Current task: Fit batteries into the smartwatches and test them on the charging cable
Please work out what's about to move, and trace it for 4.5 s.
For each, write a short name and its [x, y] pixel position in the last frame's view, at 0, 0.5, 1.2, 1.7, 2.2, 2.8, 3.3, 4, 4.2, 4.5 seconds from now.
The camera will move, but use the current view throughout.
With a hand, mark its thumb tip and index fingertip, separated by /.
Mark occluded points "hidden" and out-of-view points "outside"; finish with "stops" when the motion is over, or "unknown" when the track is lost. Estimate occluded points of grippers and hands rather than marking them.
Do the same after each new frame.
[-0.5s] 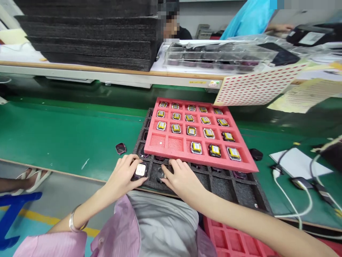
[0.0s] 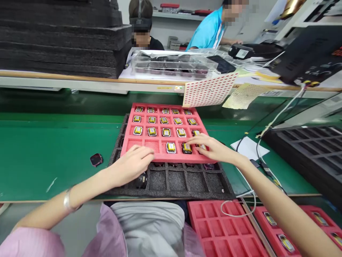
purple smartwatch: [171, 148] [172, 149] [166, 153] [166, 165] [156, 166] [162, 179] [157, 181] stops
black smartwatch: [186, 148] [192, 149] [195, 155] [192, 163] [189, 166] [185, 176] [178, 179] [175, 183] stops
left hand: [148, 160]/[153, 161] [171, 151]/[178, 152] [174, 156]/[171, 150] [171, 162]/[171, 161] [166, 168]/[168, 164] [164, 186]/[170, 168] [165, 192]/[164, 175] [162, 180]/[164, 168] [161, 156]/[164, 150] [162, 147]/[163, 143]
right hand: [198, 146]/[187, 146] [196, 148]/[186, 149] [194, 162]/[188, 146] [194, 155]/[183, 147] [192, 168]/[185, 151] [190, 175]/[178, 164] [176, 177]/[171, 171] [206, 155]/[195, 152] [213, 150]/[199, 150] [210, 149]/[199, 148]

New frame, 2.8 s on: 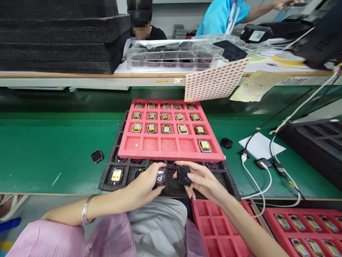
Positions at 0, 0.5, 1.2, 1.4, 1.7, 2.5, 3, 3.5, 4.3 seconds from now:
black smartwatch: [183, 175] [176, 177] [175, 181] stops
purple smartwatch: [205, 146] [205, 146] [205, 146] [205, 148] [206, 149] [213, 160] [211, 182] [196, 185] [194, 182]
purple smartwatch: [137, 128] [137, 128] [137, 128] [137, 128] [137, 128] [137, 128] [137, 128] [137, 129] [179, 166]
left hand: [161, 185]/[168, 166] [162, 191]/[163, 173] [159, 179]/[162, 166] [159, 154]/[162, 148] [161, 145]/[162, 141] [161, 141]/[164, 139] [134, 127]/[144, 130] [136, 131]/[143, 131] [177, 163]/[175, 154]
right hand: [188, 174]/[177, 162] [174, 176]/[169, 170] [207, 153]/[196, 150] [217, 148]/[201, 148] [213, 146]/[201, 145] [223, 158]/[212, 142] [217, 178]/[205, 170] [201, 179]/[190, 176] [177, 172]/[176, 157]

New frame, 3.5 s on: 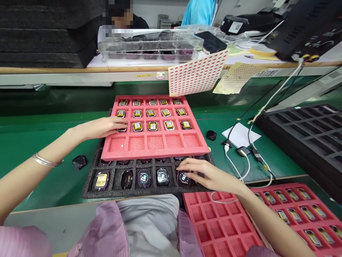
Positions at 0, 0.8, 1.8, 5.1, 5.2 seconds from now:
purple smartwatch: [122, 128] [165, 163] [207, 178] [207, 174] [207, 174]
dark purple-rimmed smartwatch: [80, 162] [80, 162] [80, 162] [78, 159] [95, 162]
left hand: [120, 130]/[128, 129] [160, 161]/[159, 152] [108, 140]/[99, 129] [88, 164]/[83, 151] [103, 170]/[98, 150]
right hand: [187, 173]/[177, 171] [162, 170]/[160, 155] [214, 180]/[200, 173] unknown

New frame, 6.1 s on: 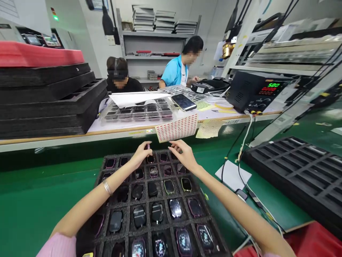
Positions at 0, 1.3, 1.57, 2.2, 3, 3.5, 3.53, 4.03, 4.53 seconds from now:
dark purple-rimmed smartwatch: [148, 148] [160, 157] [160, 169] [160, 183] [174, 209] [170, 206] [170, 206] [165, 202] [165, 201]
light green pen: hidden hidden hidden hidden [201, 190] [223, 208] [219, 210] [193, 197] [192, 201]
left hand: [155, 153]/[155, 142] [164, 161]/[164, 145] [164, 177]/[162, 153] [166, 190]/[162, 163] [168, 212]/[178, 197] [168, 211]/[174, 197] [167, 210]/[174, 196] [167, 209]/[172, 198] [167, 209]/[171, 198]
right hand: [170, 148]/[169, 143] [173, 144]/[171, 146] [166, 164]/[163, 164] [166, 198]/[161, 182] [204, 198]/[196, 182] [208, 211]/[209, 204] [207, 208]/[205, 204] [174, 195]/[173, 195] [171, 198]/[173, 204]

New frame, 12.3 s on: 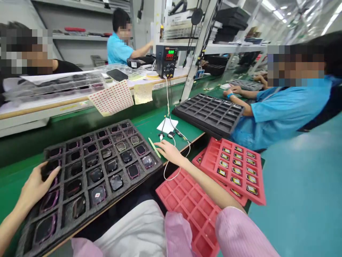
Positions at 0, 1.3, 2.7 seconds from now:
black foam compartment tray: [94, 175] [121, 156] [99, 146]
white charging cable: [174, 176] [177, 121] [106, 156]
left hand: [59, 168]/[48, 163] [96, 147]/[91, 138] [77, 145]/[84, 145]
right hand: [157, 149]/[154, 145] [144, 87]/[146, 89] [76, 144]/[74, 142]

